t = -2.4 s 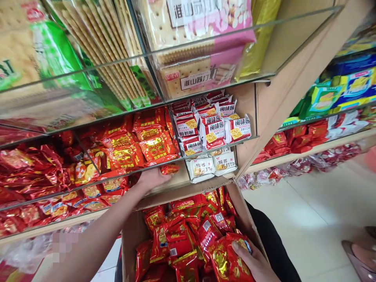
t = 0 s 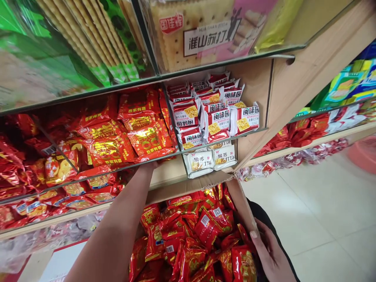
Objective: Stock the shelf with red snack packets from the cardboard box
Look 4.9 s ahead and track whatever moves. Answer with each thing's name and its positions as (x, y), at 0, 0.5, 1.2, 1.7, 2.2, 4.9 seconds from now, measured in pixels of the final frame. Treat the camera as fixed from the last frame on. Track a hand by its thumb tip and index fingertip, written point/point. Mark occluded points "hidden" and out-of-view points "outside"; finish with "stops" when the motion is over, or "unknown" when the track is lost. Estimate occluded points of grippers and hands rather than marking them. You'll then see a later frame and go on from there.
open cardboard box of red packets: (194, 235) (189, 239) (189, 244) (186, 240) (188, 227) (86, 275)
right hand: (251, 232)/(252, 219) (244, 225)/(242, 214) (253, 271)/(254, 246) outside/(232, 272) outside (269, 258)/(272, 246)

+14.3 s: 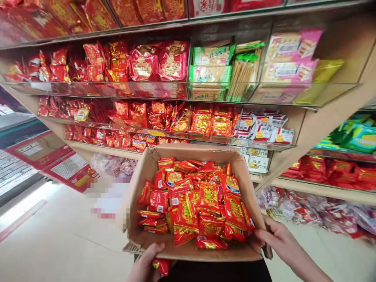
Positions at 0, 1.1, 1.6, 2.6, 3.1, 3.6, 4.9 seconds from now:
open cardboard box of red packets: (194, 204) (196, 213) (202, 212) hidden hidden (203, 191) (204, 184)
small red snack packet: (161, 266) (164, 274) (171, 258) hidden hidden hidden (184, 189)
left hand: (166, 245)/(166, 237) (168, 252)/(168, 247) (177, 241)/(176, 240) unknown
right hand: (255, 230)/(255, 234) (250, 241)/(243, 231) (252, 241)/(245, 228) unknown

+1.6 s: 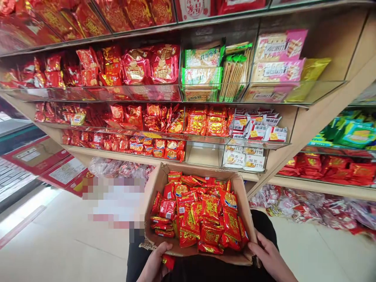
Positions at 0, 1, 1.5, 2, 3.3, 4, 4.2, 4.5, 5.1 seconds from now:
open cardboard box of red packets: (199, 213) hidden hidden (200, 192) (200, 185) stops
small red snack packet: (168, 262) hidden hidden hidden (181, 191) hidden hidden hidden hidden
red cracker packet with blue label: (229, 201) (229, 201) (229, 201) (229, 201) (230, 190) (194, 194) (195, 196) (184, 194) (180, 200)
red and gold snack packet: (210, 208) (210, 208) (210, 208) (210, 208) (210, 208) (210, 208) (210, 208) (210, 208) (207, 201)

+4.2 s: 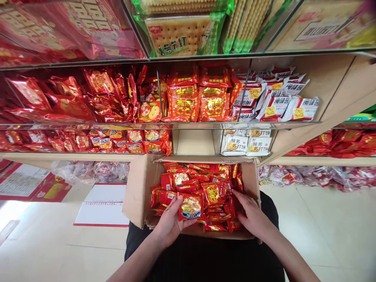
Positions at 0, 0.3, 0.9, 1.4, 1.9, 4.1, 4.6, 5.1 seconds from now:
open cardboard box of red packets: (197, 196) (197, 196) (197, 196) (197, 196) (197, 196) (188, 190) (190, 192) (194, 197)
red cracker packet with blue label: (190, 206) (176, 202) (172, 209) (174, 211) hidden hidden hidden hidden
red and gold snack packet: (212, 193) (212, 193) (203, 198) (207, 197) (216, 194) hidden hidden hidden
left hand: (183, 197)/(184, 196) (170, 198)/(175, 197) (166, 204)/(170, 202) (175, 210)/(169, 197) (185, 206)/(185, 205) (155, 166)/(155, 157) (156, 166)/(155, 158) (155, 166)/(152, 157)
right hand: (241, 211)/(231, 191) (229, 199)/(221, 190) (204, 204)/(203, 187) (208, 200)/(206, 198) (218, 192)/(221, 181) unknown

